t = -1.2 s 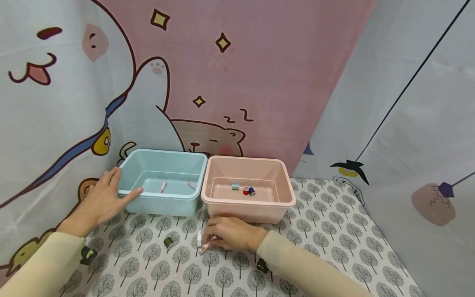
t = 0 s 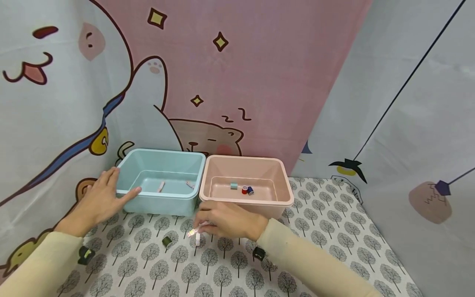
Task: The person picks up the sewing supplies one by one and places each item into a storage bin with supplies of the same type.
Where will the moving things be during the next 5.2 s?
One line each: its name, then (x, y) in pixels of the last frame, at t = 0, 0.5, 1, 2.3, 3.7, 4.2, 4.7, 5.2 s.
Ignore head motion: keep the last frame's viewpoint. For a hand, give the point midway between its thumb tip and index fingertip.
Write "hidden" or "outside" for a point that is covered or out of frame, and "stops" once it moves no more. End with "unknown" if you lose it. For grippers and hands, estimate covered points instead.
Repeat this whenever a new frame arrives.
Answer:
pink clip with yellow flower: (195, 231) (188, 213) (181, 192) (177, 158) (188, 189) stops
right hand: (202, 232) (195, 214) (189, 193) (184, 158) (187, 157) (198, 159) (211, 166) (234, 176)

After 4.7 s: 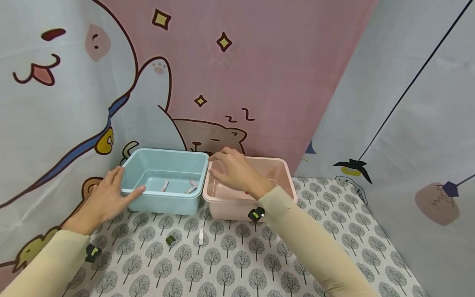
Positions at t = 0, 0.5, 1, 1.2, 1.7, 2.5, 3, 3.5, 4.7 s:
right hand: (215, 166) (237, 175) (266, 180) (275, 180) (283, 179) unknown

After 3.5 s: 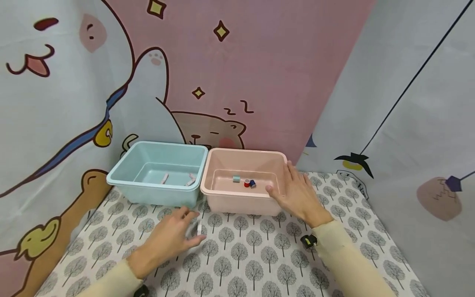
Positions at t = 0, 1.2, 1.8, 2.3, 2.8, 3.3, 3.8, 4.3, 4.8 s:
pale pink-white clip: (199, 229) (205, 229) (208, 227) (210, 220) (210, 215) (209, 199) (200, 178) (190, 161) (186, 149)
left hand: (207, 226) (210, 232) (213, 231) (214, 223) (214, 218) (212, 203) (204, 182) (194, 163) (190, 150)

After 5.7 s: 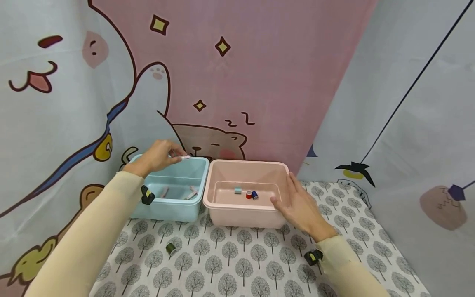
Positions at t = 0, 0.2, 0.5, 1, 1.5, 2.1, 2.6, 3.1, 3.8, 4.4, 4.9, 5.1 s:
pale pink-white clip: (184, 157) (183, 158) (183, 191) stops
left hand: (188, 159) (186, 159) (187, 157) (190, 161) (196, 171) (198, 190) (197, 205) (196, 224) (187, 244) (180, 250) stops

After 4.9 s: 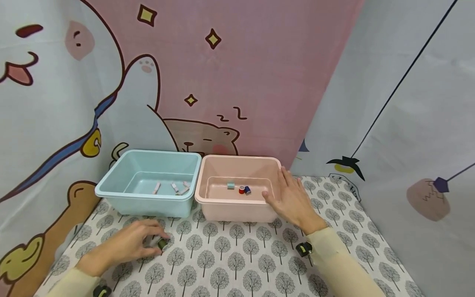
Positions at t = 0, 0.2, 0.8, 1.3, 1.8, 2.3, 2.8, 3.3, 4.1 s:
dark green thread spool: (162, 243) (162, 243) (165, 240) (170, 236) (176, 233) (183, 229) (190, 221) (198, 211) (207, 188)
left hand: (171, 247) (171, 247) (173, 245) (179, 239) (185, 236) (192, 231) (199, 223) (206, 212) (217, 191)

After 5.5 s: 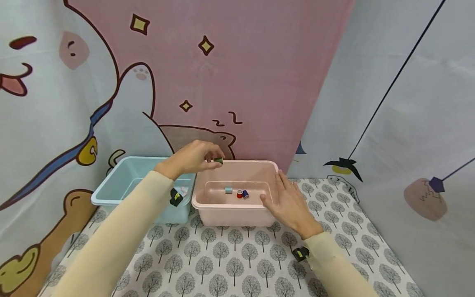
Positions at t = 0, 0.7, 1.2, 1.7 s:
dark green thread spool: (218, 161) (220, 173) (211, 190) (211, 190)

